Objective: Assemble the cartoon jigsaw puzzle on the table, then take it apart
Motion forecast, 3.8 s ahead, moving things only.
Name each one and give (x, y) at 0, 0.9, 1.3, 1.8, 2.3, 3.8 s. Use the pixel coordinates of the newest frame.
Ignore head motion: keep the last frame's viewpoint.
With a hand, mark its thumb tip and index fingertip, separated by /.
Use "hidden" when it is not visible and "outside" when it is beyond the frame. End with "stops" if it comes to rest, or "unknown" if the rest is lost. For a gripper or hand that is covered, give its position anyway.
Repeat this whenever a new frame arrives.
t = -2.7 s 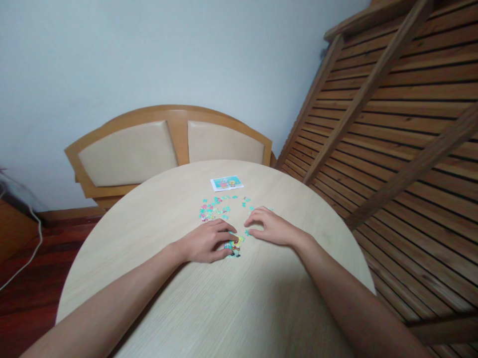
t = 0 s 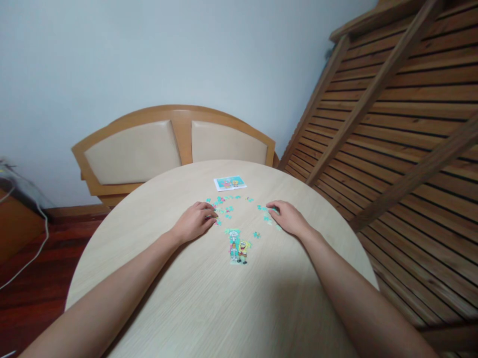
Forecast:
left hand: (215, 220)/(218, 219) (211, 222)/(213, 213) (209, 218)/(210, 206) (207, 218)/(209, 208) (205, 214)/(208, 208) (203, 212)/(208, 208)
right hand: (270, 210)/(266, 207) (282, 209)/(280, 207) (268, 217)/(268, 206) (257, 211)/(256, 207) (243, 206)/(245, 196) (255, 225)/(250, 223)

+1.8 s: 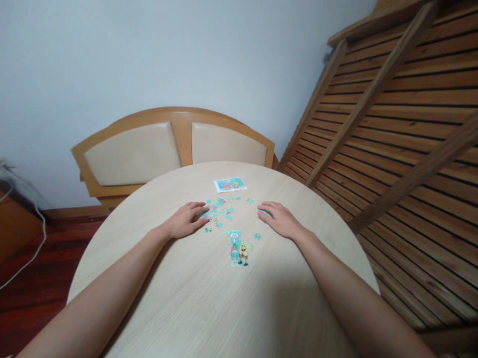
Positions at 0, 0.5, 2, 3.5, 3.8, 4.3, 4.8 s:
left hand: (208, 220)/(210, 210) (206, 216)/(209, 210) (205, 214)/(209, 210) (213, 222)/(216, 218) (210, 219)/(213, 218) (208, 233)/(206, 236) (208, 232)/(208, 232)
right hand: (258, 213)/(257, 209) (245, 208)/(246, 198) (256, 227)/(251, 225) (259, 233)/(256, 228) (259, 233)/(256, 228) (260, 233)/(256, 228) (248, 246)/(245, 237)

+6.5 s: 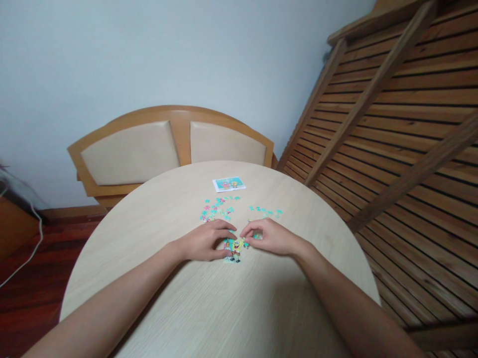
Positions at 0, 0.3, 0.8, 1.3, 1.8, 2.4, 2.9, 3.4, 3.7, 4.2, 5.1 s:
turquoise puzzle piece: (257, 236) (257, 236) (257, 236) (257, 236) (257, 236) (257, 236) (257, 236) (257, 236) (255, 237) (254, 241) (250, 245)
right hand: (247, 240)/(240, 240) (251, 244)/(242, 243) (251, 246)/(242, 247) (249, 246)/(242, 247) (248, 247)/(242, 250) (252, 242)/(244, 243) (248, 248)/(244, 246) (251, 241)/(248, 243) (259, 240)/(257, 236) (262, 243)/(250, 243) (256, 247)/(247, 244)

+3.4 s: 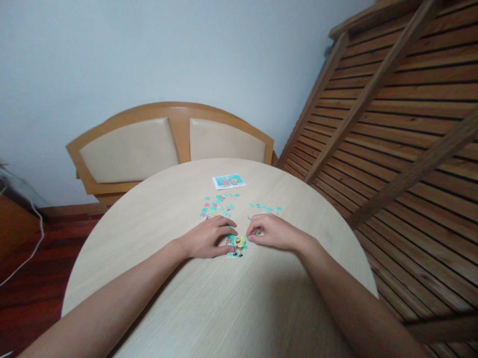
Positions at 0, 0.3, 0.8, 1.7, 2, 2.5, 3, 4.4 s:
turquoise puzzle piece: (258, 232) (254, 233) (253, 238) (250, 242) stops
right hand: (251, 238)/(247, 240) (259, 237)/(257, 233) (262, 239)/(249, 239) (256, 243)/(247, 241) (256, 244)/(247, 241) (254, 247)/(256, 242) (253, 247)/(250, 241) (254, 231)/(253, 234)

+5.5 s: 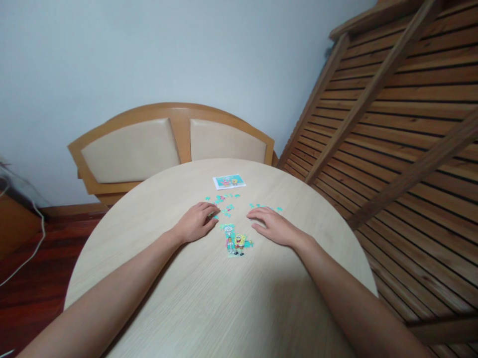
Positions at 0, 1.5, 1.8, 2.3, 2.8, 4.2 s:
pink puzzle piece: hidden (202, 216) (203, 218) (212, 235) (222, 237) (229, 242)
left hand: (217, 219)/(220, 213) (201, 218)/(205, 215) (203, 217)/(206, 218) (213, 237)/(217, 238) (223, 242)/(224, 235) (234, 247)/(231, 248)
right hand: (253, 225)/(245, 219) (241, 233)/(235, 225) (242, 231)/(236, 226) (242, 236)/(237, 227) (240, 244)/(233, 230) (240, 242)/(234, 228)

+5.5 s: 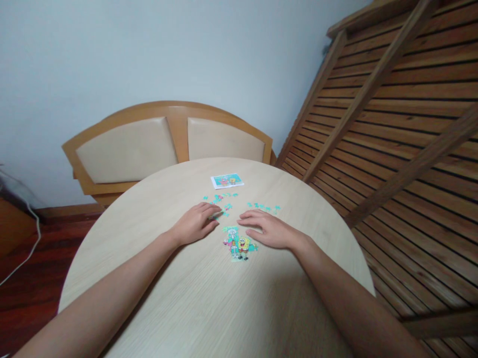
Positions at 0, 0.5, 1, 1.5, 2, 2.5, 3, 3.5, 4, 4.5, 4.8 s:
partly assembled cartoon puzzle: (238, 245) (238, 246) (248, 242) (251, 240) (249, 243) (247, 244) (246, 245) (243, 247) stops
pink puzzle piece: (226, 243) (226, 244) (236, 239) (240, 238) (238, 241) (235, 242) (234, 242) (231, 244) stops
pink and turquoise puzzle piece: hidden hidden (224, 226) (225, 230) (229, 230) (227, 232) (227, 235) (229, 237) stops
left hand: (218, 223)/(224, 213) (223, 228)/(231, 213) (225, 229)/(229, 225) (229, 233)/(231, 227) (228, 231)/(232, 227) (226, 231)/(225, 235) (226, 234)/(227, 235) (228, 234)/(230, 238) (233, 235)/(234, 236) stops
right hand: (246, 232)/(235, 224) (237, 246)/(228, 231) (246, 243)/(240, 229) (250, 242)/(243, 228) (247, 244)/(240, 230) (246, 245)/(238, 231) (245, 245)/(237, 231) (241, 247)/(233, 233) stops

